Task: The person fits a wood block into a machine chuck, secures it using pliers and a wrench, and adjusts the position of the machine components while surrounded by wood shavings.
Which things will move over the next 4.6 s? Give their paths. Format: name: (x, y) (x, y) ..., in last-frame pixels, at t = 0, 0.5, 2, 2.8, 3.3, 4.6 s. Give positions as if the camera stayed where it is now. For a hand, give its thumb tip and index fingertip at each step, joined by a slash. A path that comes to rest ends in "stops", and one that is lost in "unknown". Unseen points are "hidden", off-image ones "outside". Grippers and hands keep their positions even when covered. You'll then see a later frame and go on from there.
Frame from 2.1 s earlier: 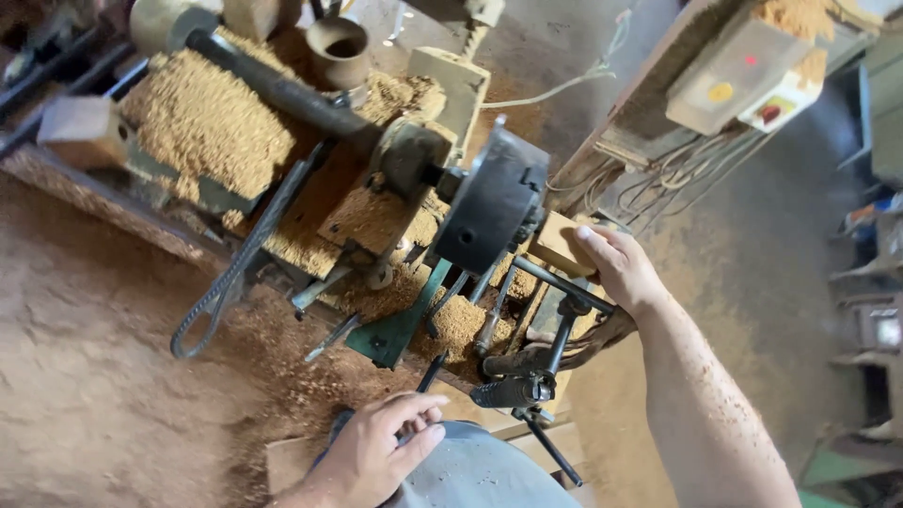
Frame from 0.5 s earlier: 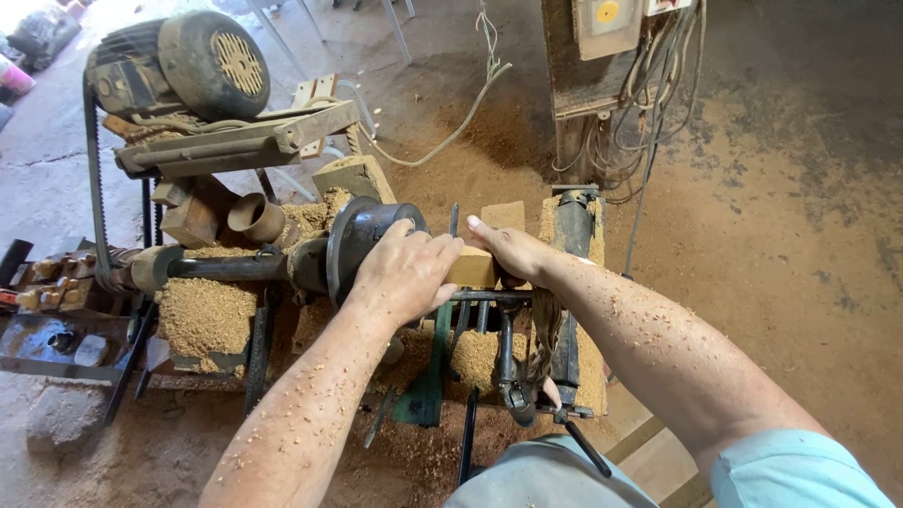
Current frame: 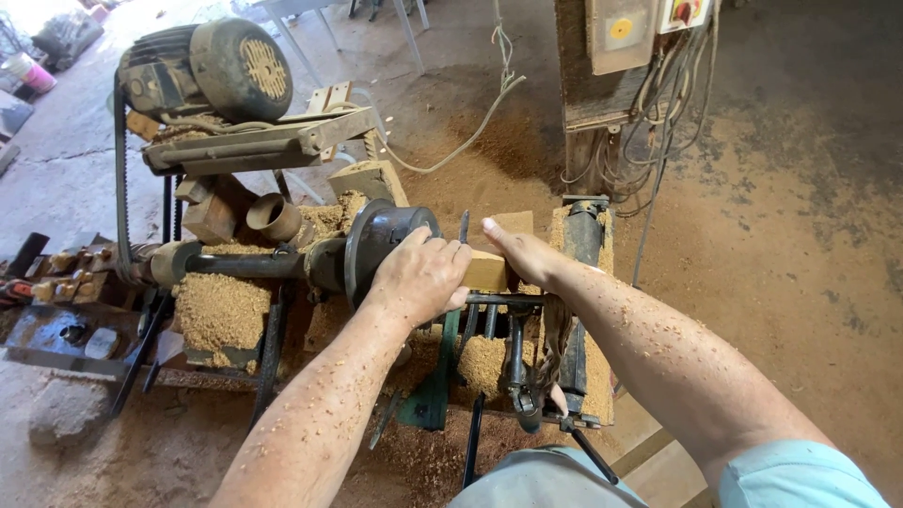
wood block: (485, 270) (484, 268) (466, 261) (465, 269) (464, 268) (457, 266)
round black lathe chuck: (394, 251) (398, 252) (416, 265) (412, 262) stops
left hand: (464, 291)/(458, 258) (463, 286)/(452, 262) (377, 239)/(367, 212) (373, 250)/(366, 226) stops
right hand: (487, 219)/(492, 255) (466, 262)/(470, 244) (459, 276)/(463, 247) (458, 264)/(457, 241) (452, 255)/(457, 251) (451, 280)/(458, 243)

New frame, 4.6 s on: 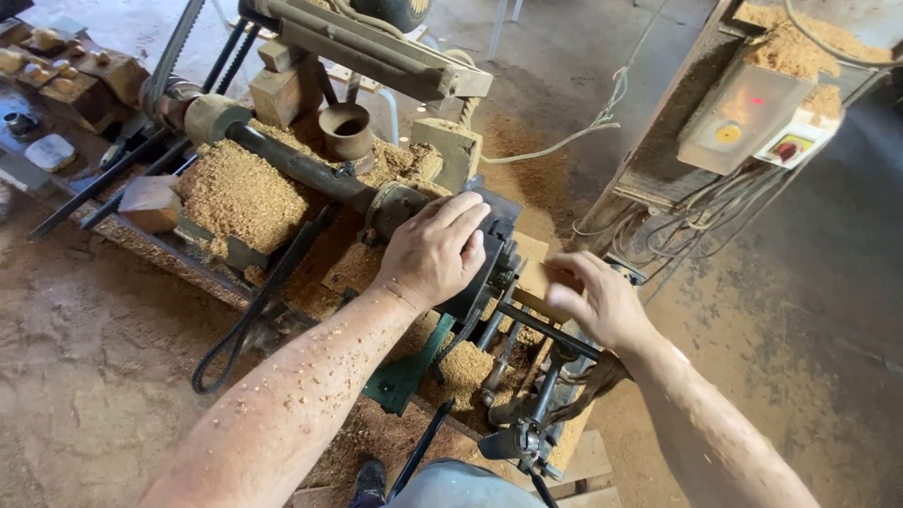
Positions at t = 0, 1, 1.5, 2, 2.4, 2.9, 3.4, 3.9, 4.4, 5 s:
round black lathe chuck: (474, 248) (481, 249) (484, 250) (483, 252) (484, 249) (483, 251) (483, 250) (483, 254) (482, 262) (492, 261)
right hand: (544, 300)/(549, 263) (541, 315)/(544, 262) (556, 287)/(555, 262) (553, 271)/(548, 266) (543, 315)/(552, 257) (547, 332)/(557, 262) (558, 280)/(546, 284) (549, 281)/(535, 266) (543, 315)/(548, 265) (550, 339)/(553, 260)

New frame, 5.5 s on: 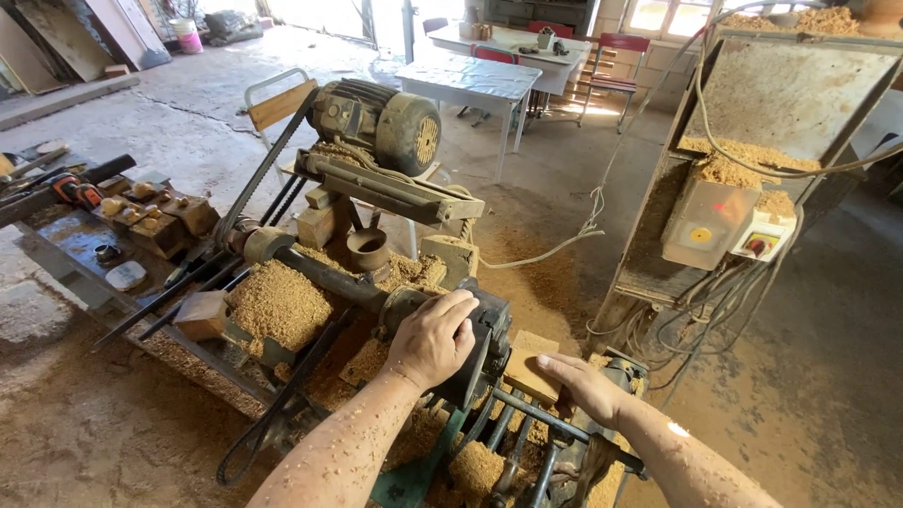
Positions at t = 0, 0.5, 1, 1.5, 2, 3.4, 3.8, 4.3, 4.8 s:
wood block: (533, 374) (535, 371) (534, 375) (535, 373) (534, 379) (513, 370) (523, 375) (528, 375) (534, 377)
long wrench with black belt loop handle: (289, 392) (289, 392) (289, 392) (289, 392) (289, 392) (289, 392) (296, 372) (300, 380) (313, 369)
left hand: (467, 320)/(477, 303) (463, 323)/(476, 302) (468, 314)/(479, 301) (478, 304)/(484, 298) (479, 301)/(485, 297) (427, 342)/(423, 311) (269, 417)/(251, 384) (272, 441)/(273, 447) (296, 439)/(299, 414)
right hand: (539, 358)/(522, 362) (528, 396)/(531, 346) (539, 388)/(537, 345) (527, 395)/(531, 351) (538, 360)/(524, 355) (514, 368)/(518, 358) (524, 366)/(527, 356) (532, 359)/(529, 358) (540, 349)/(530, 365)

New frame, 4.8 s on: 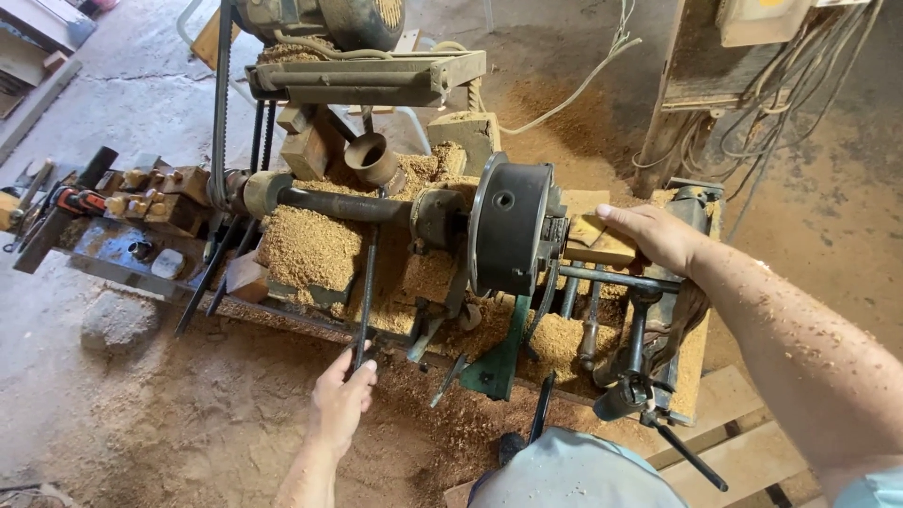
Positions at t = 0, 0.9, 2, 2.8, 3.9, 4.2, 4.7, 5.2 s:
long wrench with black belt loop handle: (367, 296) (379, 303) (362, 288) (373, 286) (377, 293) (383, 291) stops
left hand: (373, 369)/(368, 345) (387, 362)/(378, 351) (364, 363)/(351, 356) (371, 358)/(361, 354) (366, 372)/(355, 380) stops
right hand: (600, 208)/(591, 228) (609, 204)/(601, 213) (597, 239)/(599, 216) (592, 256)/(592, 217) (596, 216)/(593, 228) (597, 207)/(598, 225) (604, 266)/(600, 217) (592, 270)/(571, 207)

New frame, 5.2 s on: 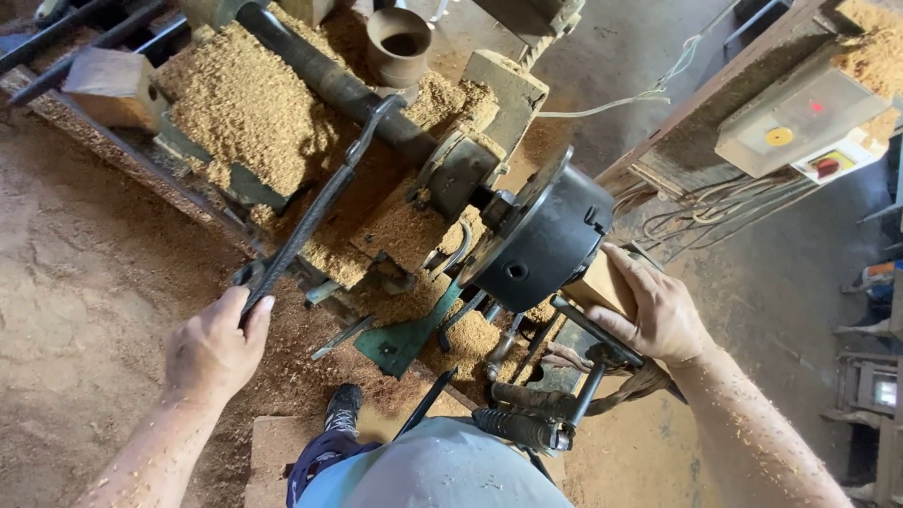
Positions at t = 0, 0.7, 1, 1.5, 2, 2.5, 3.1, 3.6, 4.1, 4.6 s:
wood block: (601, 285) (604, 288) (601, 286) (603, 288) (604, 288) (600, 288) (605, 289) (599, 288) (613, 291) (617, 301)
right hand: (589, 315)/(603, 244) (617, 319)/(612, 255) (592, 307)/(611, 274) (612, 276)/(585, 274) (584, 320)/(612, 254) (594, 307)/(595, 266) (582, 312)/(608, 303) (582, 314)/(594, 297) (595, 307)/(574, 289) (584, 285)/(572, 257)

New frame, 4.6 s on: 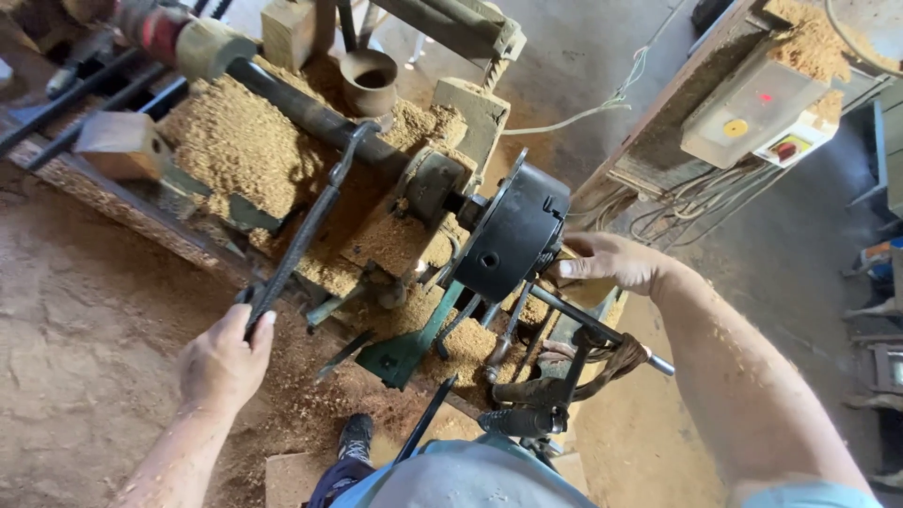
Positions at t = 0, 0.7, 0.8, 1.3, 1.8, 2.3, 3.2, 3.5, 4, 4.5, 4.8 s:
wood block: (583, 279) (580, 265) (576, 264) (582, 278) (585, 264) (582, 263) (576, 263) (581, 263) (583, 270) (603, 277) (603, 267)
long wrench with black belt loop handle: (309, 227) (296, 241) (285, 248) (247, 176) (322, 15) outside outside outside outside stops
round black lathe chuck: (514, 230) (514, 230) (514, 230) (507, 231) (508, 228) (505, 236) (500, 230) (501, 226) (539, 223) (497, 204) (508, 199)
left hand: (274, 321)/(256, 329) (239, 342)/(235, 332) (219, 343)/(215, 334) (160, 170)/(207, 160) (391, 77)/(380, 103) (415, 81)/(382, 109) (409, 72)/(375, 88) (432, 108)/(405, 83) (589, 305)/(608, 269) (548, 274)/(579, 246) (577, 264)/(573, 257)
right hand: (549, 267)/(540, 248) (546, 269)/(582, 269) (547, 267)/(558, 246) (561, 241)/(559, 272) (547, 240)/(546, 267) (592, 218)/(579, 222) (568, 274)/(581, 245) (574, 280)/(585, 246) (572, 290)/(585, 254) (590, 296)/(591, 257) (591, 275)/(584, 262)

